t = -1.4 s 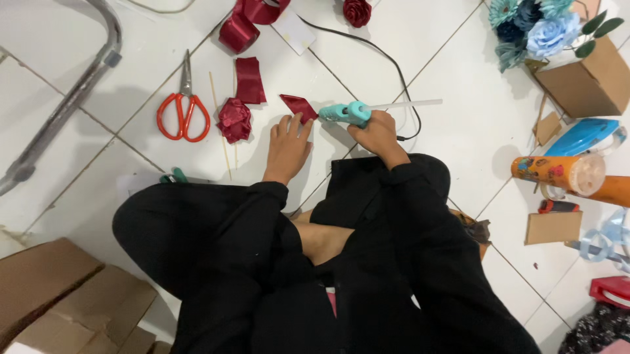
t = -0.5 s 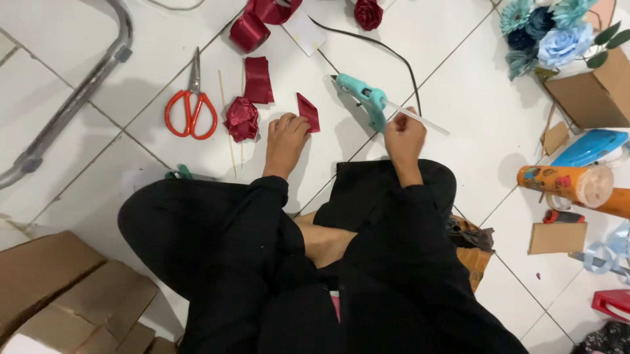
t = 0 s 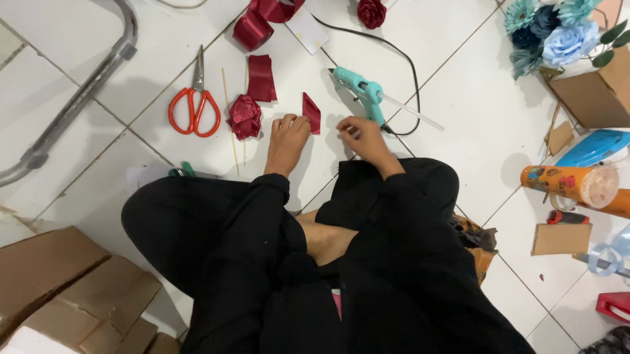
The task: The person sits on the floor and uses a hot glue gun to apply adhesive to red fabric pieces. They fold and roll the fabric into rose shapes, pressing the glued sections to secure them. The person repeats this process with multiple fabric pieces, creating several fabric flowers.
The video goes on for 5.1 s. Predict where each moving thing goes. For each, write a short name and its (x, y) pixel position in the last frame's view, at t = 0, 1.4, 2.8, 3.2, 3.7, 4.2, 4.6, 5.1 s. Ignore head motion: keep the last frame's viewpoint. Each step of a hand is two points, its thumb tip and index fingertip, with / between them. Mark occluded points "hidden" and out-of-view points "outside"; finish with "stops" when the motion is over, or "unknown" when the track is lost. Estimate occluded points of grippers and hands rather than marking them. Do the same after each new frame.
folded red satin ribbon piece: (312, 113) (311, 119) (311, 121) (309, 120) (309, 119) (312, 124) (318, 132) (332, 148)
left hand: (308, 132)/(307, 131) (304, 132)/(305, 115) (306, 142)/(305, 113) (305, 143)/(305, 119) (305, 141)/(310, 128) (306, 146)/(315, 133) (306, 147)/(307, 129) (335, 157)/(336, 133)
right hand: (342, 134)/(337, 128) (325, 127)/(317, 118) (316, 129)/(317, 126) (315, 129)/(318, 126) (315, 129)/(319, 125) (319, 138)/(326, 127) (319, 139)/(327, 136) (334, 148)/(334, 140)

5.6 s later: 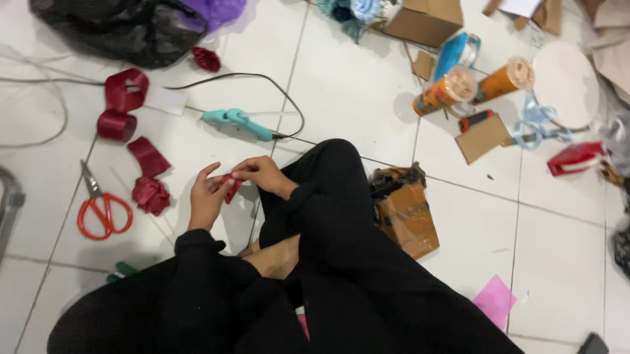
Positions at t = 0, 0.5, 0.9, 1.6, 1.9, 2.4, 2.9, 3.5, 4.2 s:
teal hot glue gun: (236, 120) (236, 120) (236, 120) (236, 120) (236, 120) (236, 120) (236, 120) (236, 120) (219, 150)
folded red satin ribbon piece: (231, 186) (229, 183) (225, 188) (224, 192) (230, 187) (215, 184) (200, 182) stops
left hand: (235, 181)/(219, 163) (226, 181)/(212, 165) (223, 183)/(210, 168) (227, 185)/(212, 174) (221, 184)/(208, 172) (213, 191)/(202, 176) (199, 190)/(186, 182) (197, 187)/(188, 181) (198, 191)/(191, 181)
right hand: (233, 175)/(232, 170) (233, 170)/(232, 159) (228, 173)/(228, 163) (227, 180)/(225, 161) (230, 175)/(230, 159) (241, 152)/(245, 145) (229, 187)/(227, 190) (253, 143)/(268, 118) (211, 166)/(223, 156)

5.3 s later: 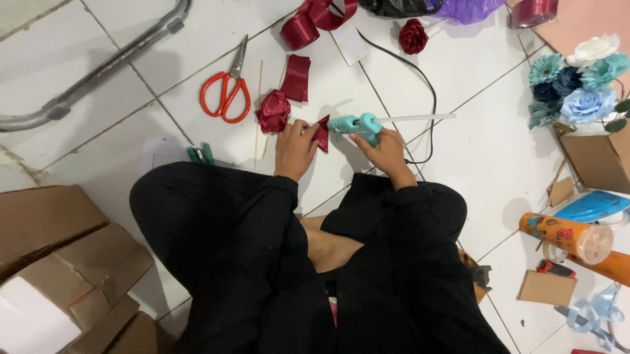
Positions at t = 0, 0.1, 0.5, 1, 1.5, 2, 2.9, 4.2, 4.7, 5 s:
teal hot glue gun: (357, 126) (356, 126) (355, 126) (381, 102) (380, 105) (380, 105) (380, 105) (368, 133) (357, 138) (355, 138)
right hand: (348, 135)/(369, 144) (345, 138)/(367, 146) (347, 137)/(368, 144) (370, 119)/(390, 109) (327, 117)/(325, 109) (326, 119)/(330, 116) (324, 129)/(325, 128) (353, 144)/(362, 142) (345, 147)/(357, 147) (342, 148)/(360, 147)

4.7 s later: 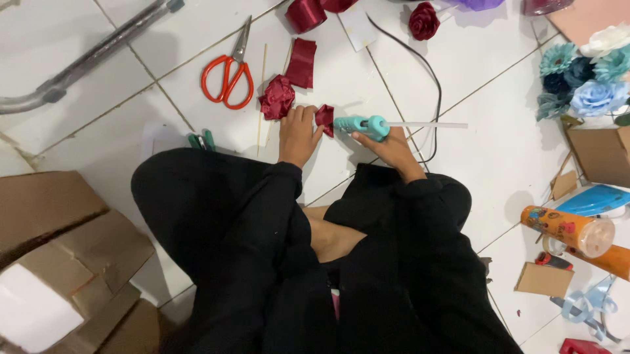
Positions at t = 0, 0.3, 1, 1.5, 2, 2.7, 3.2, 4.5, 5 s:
teal hot glue gun: (362, 126) (361, 126) (357, 127) (360, 126) (359, 126) (393, 100) stops
folded red satin ribbon piece: (325, 119) (325, 119) (325, 119) (325, 119) (326, 119) (327, 119) (327, 117) (330, 120) (335, 127)
right hand: (350, 135)/(363, 135) (348, 136)/(366, 136) (351, 143)/(366, 141) (353, 146)/(371, 144) (351, 143)/(369, 139) (379, 134)/(406, 114) (328, 141)/(331, 133) (326, 125)/(331, 106) (345, 133)/(344, 132)

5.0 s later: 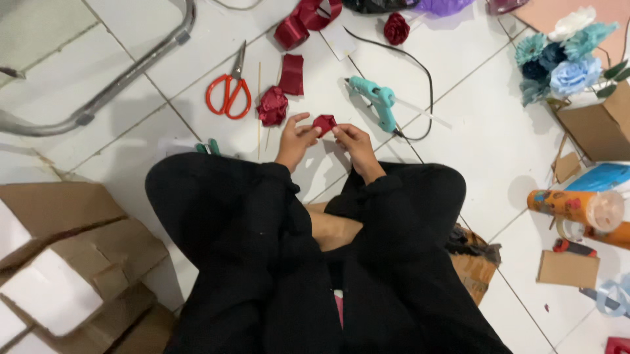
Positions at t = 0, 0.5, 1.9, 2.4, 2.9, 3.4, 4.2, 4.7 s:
teal hot glue gun: (375, 96) (375, 96) (375, 96) (375, 96) (375, 96) (375, 96) (374, 94) (357, 98)
folded red satin ribbon piece: (324, 124) (326, 138) (327, 141) (324, 130) (258, 90) (252, 82) stops
red satin ribbon piece: (291, 75) (291, 75) (291, 75) (291, 75) (291, 75) (287, 69) (317, 122) (317, 123)
left hand: (319, 129)/(307, 115) (322, 143)/(315, 121) (323, 147)/(310, 124) (316, 135)/(307, 118) (254, 96)/(252, 91) (254, 89)/(254, 99) (311, 131)/(314, 115) (313, 137)/(316, 112)
right hand: (334, 128)/(333, 128) (332, 145)/(334, 140) (331, 154)/(334, 140) (321, 156)/(324, 149) (301, 105)/(301, 99) (288, 84)/(288, 83) (365, 123)/(390, 117) (342, 105)/(348, 110)

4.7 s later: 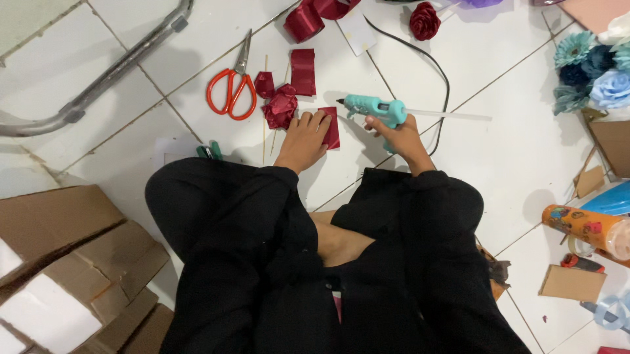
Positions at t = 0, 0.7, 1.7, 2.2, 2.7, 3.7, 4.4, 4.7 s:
teal hot glue gun: (377, 108) (367, 111) (389, 93) (395, 91) (395, 91) (395, 91) (388, 93) (380, 116)
red satin ribbon piece: (329, 128) (330, 127) (330, 127) (330, 127) (328, 130) (332, 130) (329, 112) (330, 111)
left hand: (325, 145)/(329, 117) (323, 145)/(329, 118) (324, 145)/(325, 123) (323, 145)/(321, 129) (323, 145)/(321, 127) (325, 144)/(326, 121) (328, 134)/(328, 120) (332, 140)/(336, 123)
right hand: (360, 118)/(366, 122) (353, 120)/(365, 131) (375, 102)/(397, 102) (339, 127)/(343, 112) (335, 121)/(331, 117) (343, 133)/(335, 119) (374, 107)/(386, 104) (373, 132)/(383, 133)

